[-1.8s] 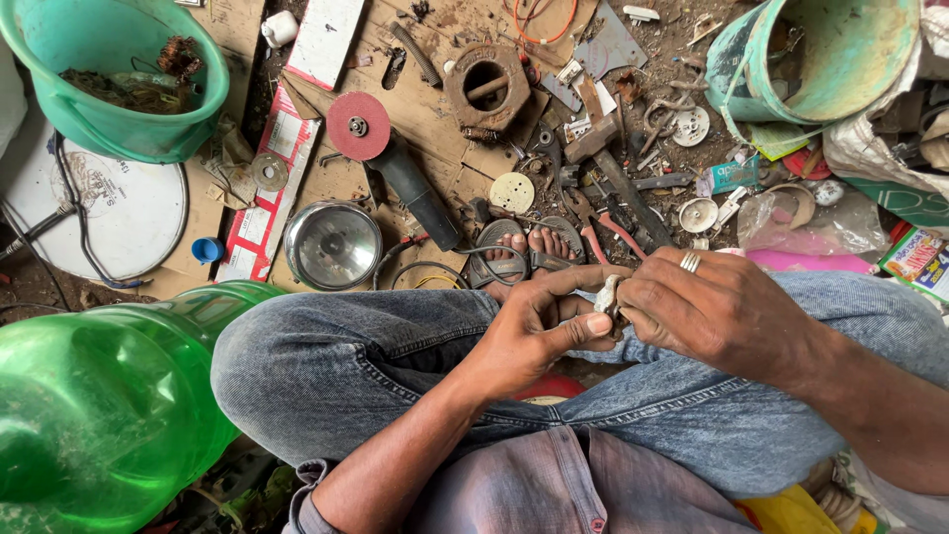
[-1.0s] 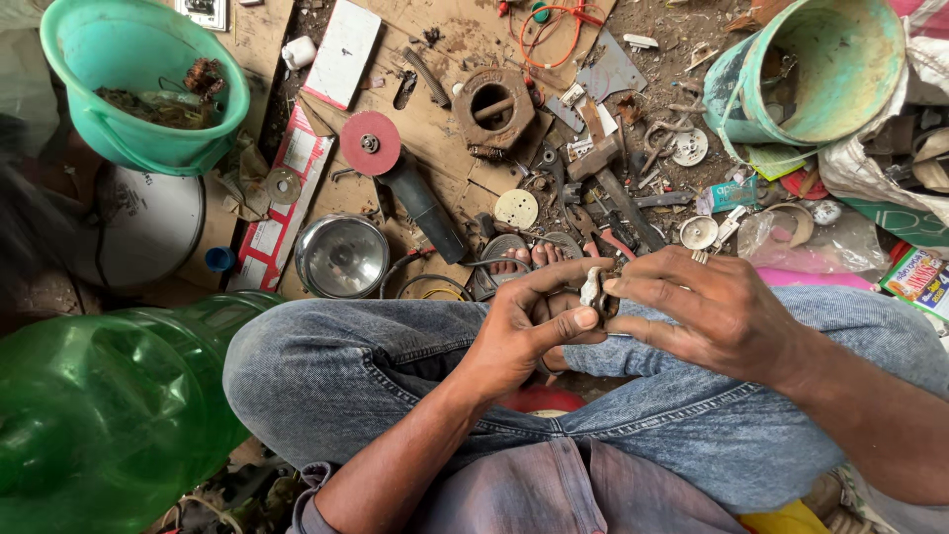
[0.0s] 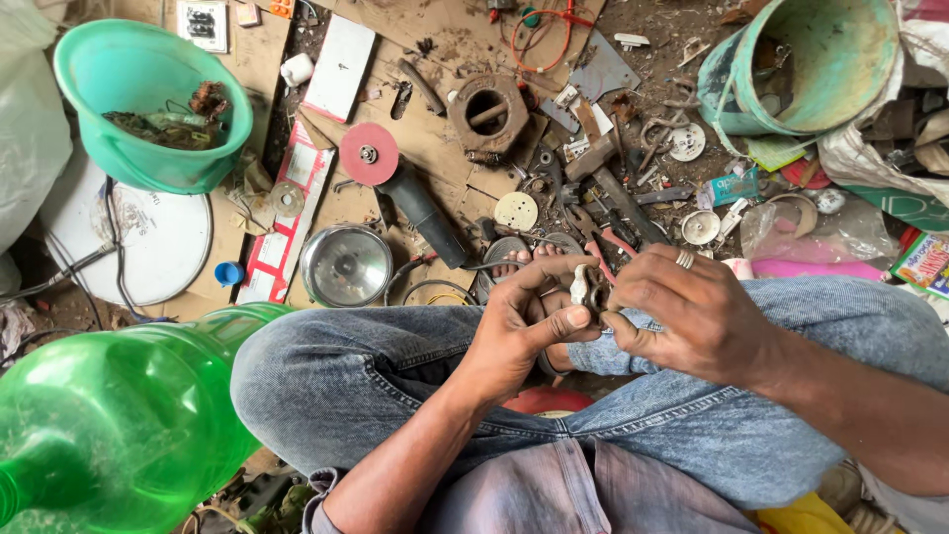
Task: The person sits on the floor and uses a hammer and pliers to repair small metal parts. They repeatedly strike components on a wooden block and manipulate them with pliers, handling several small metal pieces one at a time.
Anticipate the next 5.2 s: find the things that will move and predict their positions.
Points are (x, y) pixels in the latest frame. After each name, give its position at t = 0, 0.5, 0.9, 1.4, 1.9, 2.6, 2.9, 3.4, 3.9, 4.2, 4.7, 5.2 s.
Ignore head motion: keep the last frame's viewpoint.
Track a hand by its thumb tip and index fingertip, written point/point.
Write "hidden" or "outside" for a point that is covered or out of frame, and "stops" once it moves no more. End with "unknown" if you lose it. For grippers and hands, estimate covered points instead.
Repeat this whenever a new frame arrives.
small cast metal housing: (586, 288) (585, 294) (581, 288) (578, 283) (558, 272) (563, 278) (553, 268) (423, 221) (506, 265) (554, 279) (706, 217) (853, 149)
left hand: (584, 314)/(592, 265) (589, 322)/(601, 269) (586, 313)/(592, 267) (580, 306)/(582, 269) (543, 278)/(562, 234) (546, 282)/(568, 240) (536, 278)/(556, 236) (415, 236)/(414, 200) (519, 264)/(517, 243) (541, 283)/(554, 264) (553, 273)/(569, 236) (515, 253)/(520, 232)
right hand: (608, 324)/(612, 298) (612, 329)/(605, 312) (611, 319)/(606, 305) (610, 310)/(605, 304) (662, 242)/(640, 233) (643, 261)/(619, 231) (647, 244)/(612, 227) (617, 286)/(607, 260) (594, 272)/(580, 220) (575, 331)/(553, 255) (678, 249)/(706, 218) (858, 147)/(882, 148)

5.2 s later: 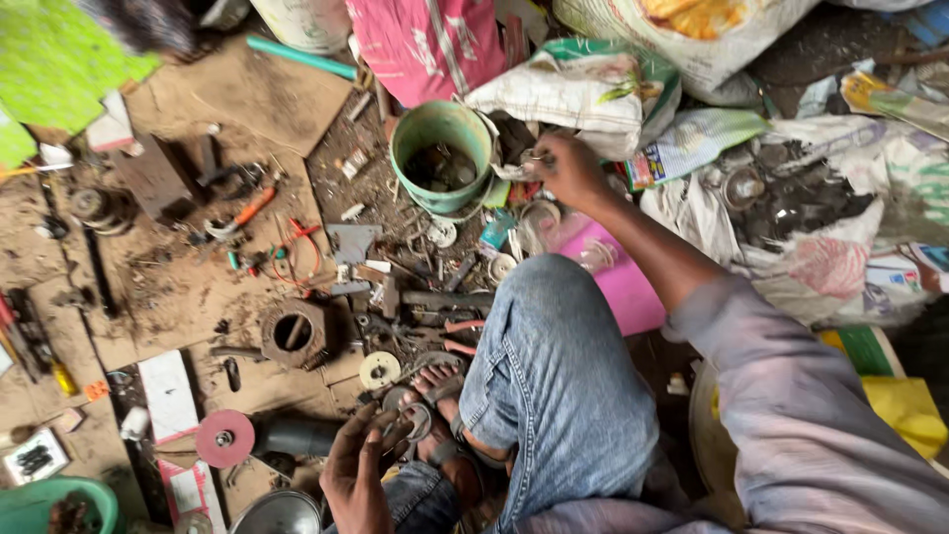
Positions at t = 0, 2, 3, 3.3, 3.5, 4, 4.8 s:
flanged metal housing with bearing: hidden hidden (617, 301) (439, 445) (424, 449) (406, 466) (399, 468)
left hand: (371, 434)/(369, 409) (302, 413)/(292, 396) (460, 444)/(425, 396) (463, 500)/(400, 431) (440, 503)/(387, 448) (425, 489)/(396, 459) (418, 486)/(396, 454)
right hand: (529, 162)/(540, 152) (736, 290)/(741, 269) (637, 294)/(618, 255) (473, 450)/(415, 416) (459, 451)/(407, 415) (434, 451)/(401, 445) (416, 462)/(389, 440)

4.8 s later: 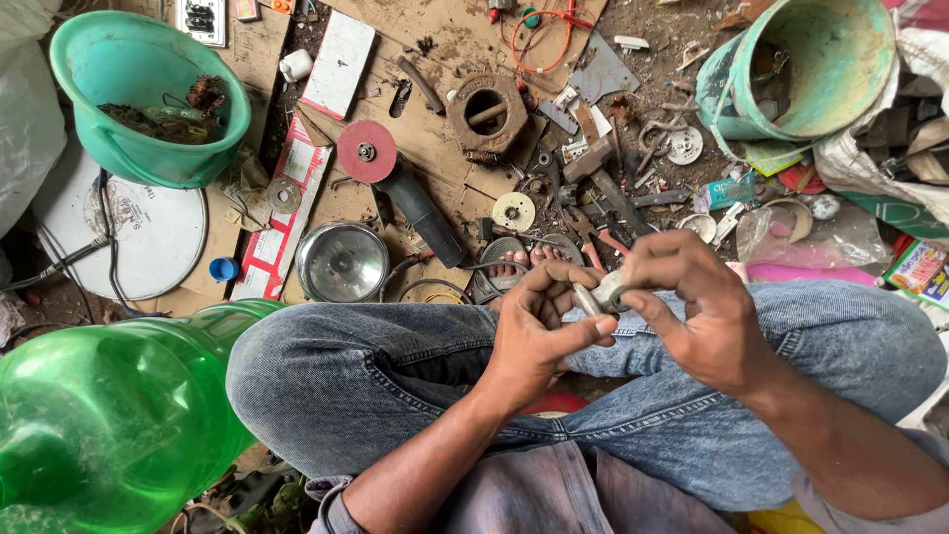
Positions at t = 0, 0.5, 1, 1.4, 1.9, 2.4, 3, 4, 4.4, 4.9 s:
flanged metal housing with bearing: (602, 295) (613, 301) (609, 300) (567, 221) (490, 124) (498, 107) (492, 109) (496, 109) (492, 99) (490, 98)
hammer: (614, 193) (614, 193) (614, 193) (614, 193) (614, 193) (614, 193) (614, 193) (560, 143) (578, 134) (621, 148)
left hand: (609, 322)/(597, 282) (609, 335)/(596, 261) (594, 335)/(592, 274) (573, 243)/(549, 203) (499, 143)/(474, 113) (493, 120)/(490, 79) (477, 116)/(497, 80) (482, 123)/(491, 81) (490, 125)/(503, 90) (491, 113)/(484, 90)
right hand: (625, 304)/(628, 268) (633, 320)/(640, 283) (633, 313)/(619, 268) (687, 240)/(681, 196) (750, 220)/(745, 206) (692, 214)/(687, 203) (682, 226)/(679, 217) (582, 177)/(584, 188) (598, 166)/(606, 182) (634, 192)/(630, 217)

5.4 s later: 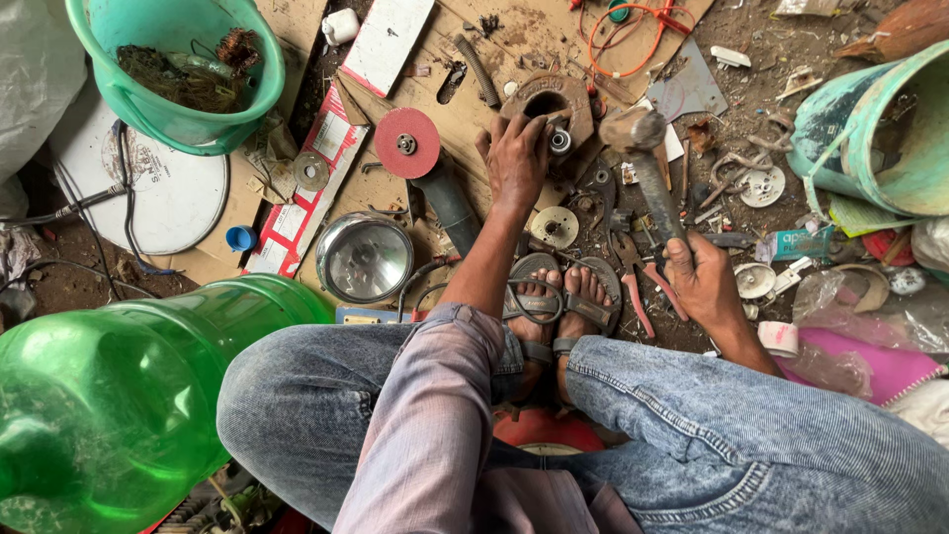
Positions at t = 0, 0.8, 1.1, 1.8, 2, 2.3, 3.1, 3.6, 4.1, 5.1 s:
hammer: (655, 190) (629, 180) (618, 179) (643, 181) (696, 185) stops
left hand: (549, 131)/(543, 120) (542, 155)/(548, 115) (540, 158)/(548, 120) (551, 170)/(548, 111) (552, 155)/(556, 110) (555, 143)/(553, 106) (560, 144)/(547, 107) (579, 142)/(542, 118) (555, 140)/(556, 98) (547, 132)/(555, 105)
right hand: (670, 245)/(670, 262) (643, 230)/(645, 236) (638, 223)/(647, 241) (659, 233)/(659, 251) (703, 232)/(718, 244) (709, 230)/(726, 230) (691, 250)/(704, 232) (684, 256)/(695, 236) (677, 254)/(690, 236) (672, 258)/(683, 236)

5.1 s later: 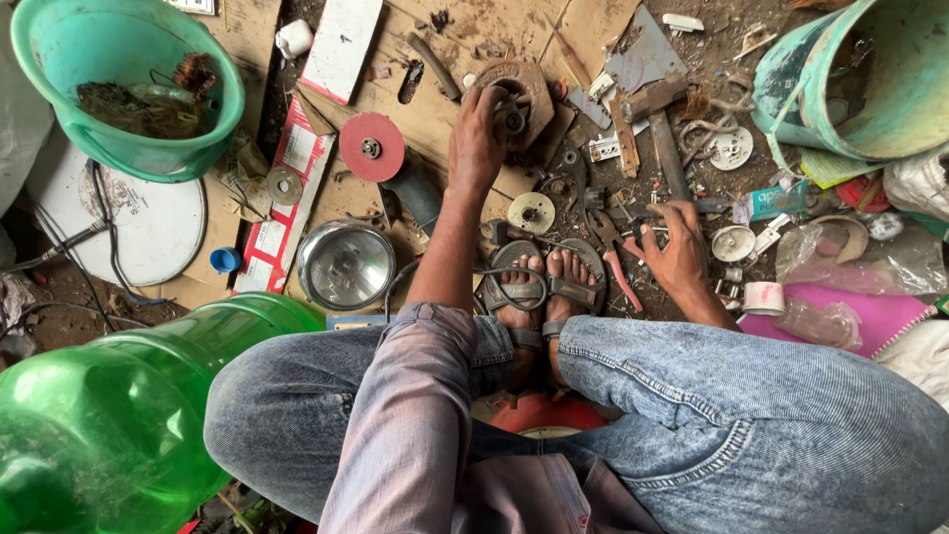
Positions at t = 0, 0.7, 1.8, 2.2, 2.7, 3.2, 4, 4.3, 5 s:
flanged metal housing with bearing: (509, 117) (510, 113) (511, 119) (511, 119) (511, 119) (510, 115) (505, 107) (546, 122) (546, 122)
metal punch rod: hidden hidden hidden hidden (604, 144) (566, 101) (535, 116) (539, 115) (511, 119)
left hand: (497, 121)/(499, 93) (499, 119)/(502, 93) (505, 191)/(495, 177) (515, 236)/(514, 206) (509, 161)/(511, 149) (492, 128)/(502, 86) (490, 127)/(502, 82) (541, 141)/(532, 91) (522, 125)/(524, 106)
right hand: (645, 230)/(653, 208) (646, 229)/(654, 208) (647, 236)/(655, 215) (564, 251)/(561, 244) (581, 188)/(587, 179) (532, 114)/(533, 107) (527, 113)/(520, 111) (525, 112)/(522, 108) (676, 200)/(687, 184)

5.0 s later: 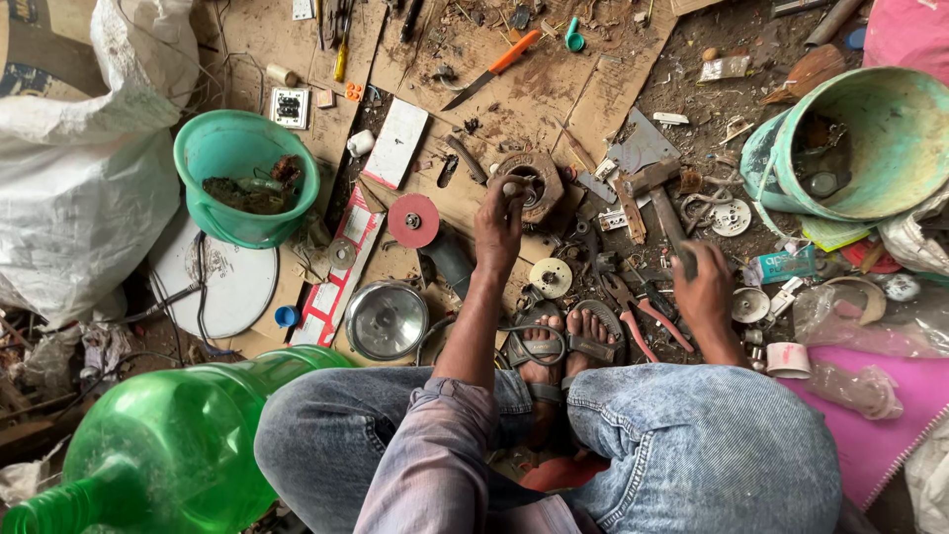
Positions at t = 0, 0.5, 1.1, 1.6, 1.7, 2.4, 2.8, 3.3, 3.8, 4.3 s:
flanged metal housing with bearing: (529, 188) (529, 188) (529, 188) (529, 188) (529, 188) (529, 188) (563, 130) (593, 242) hidden outside
hammer: (667, 217) (669, 225) (606, 250) (651, 245) (668, 249) (686, 279) (687, 284) (689, 290) (689, 290) hidden
metal punch rod: (512, 191) (527, 203) (490, 184) (460, 169) (462, 162) hidden hidden hidden hidden hidden
left hand: (521, 196)/(522, 181) (533, 211)/(531, 191) (543, 223)/(541, 196) (484, 190)/(480, 182) (485, 187)/(478, 176) (564, 249)/(561, 233) (580, 252)/(575, 230) (617, 214)/(599, 164) (597, 393)/(590, 326) (576, 416)/(579, 370)
right hand: (673, 262)/(683, 247) (684, 285)/(699, 273) (635, 302)/(654, 292) (664, 298)/(678, 287) (684, 300)/(696, 295) (689, 293)/(706, 276) (576, 166)/(572, 139) (661, 188)/(656, 180) (640, 387)/(623, 318) (599, 401)/(580, 378)

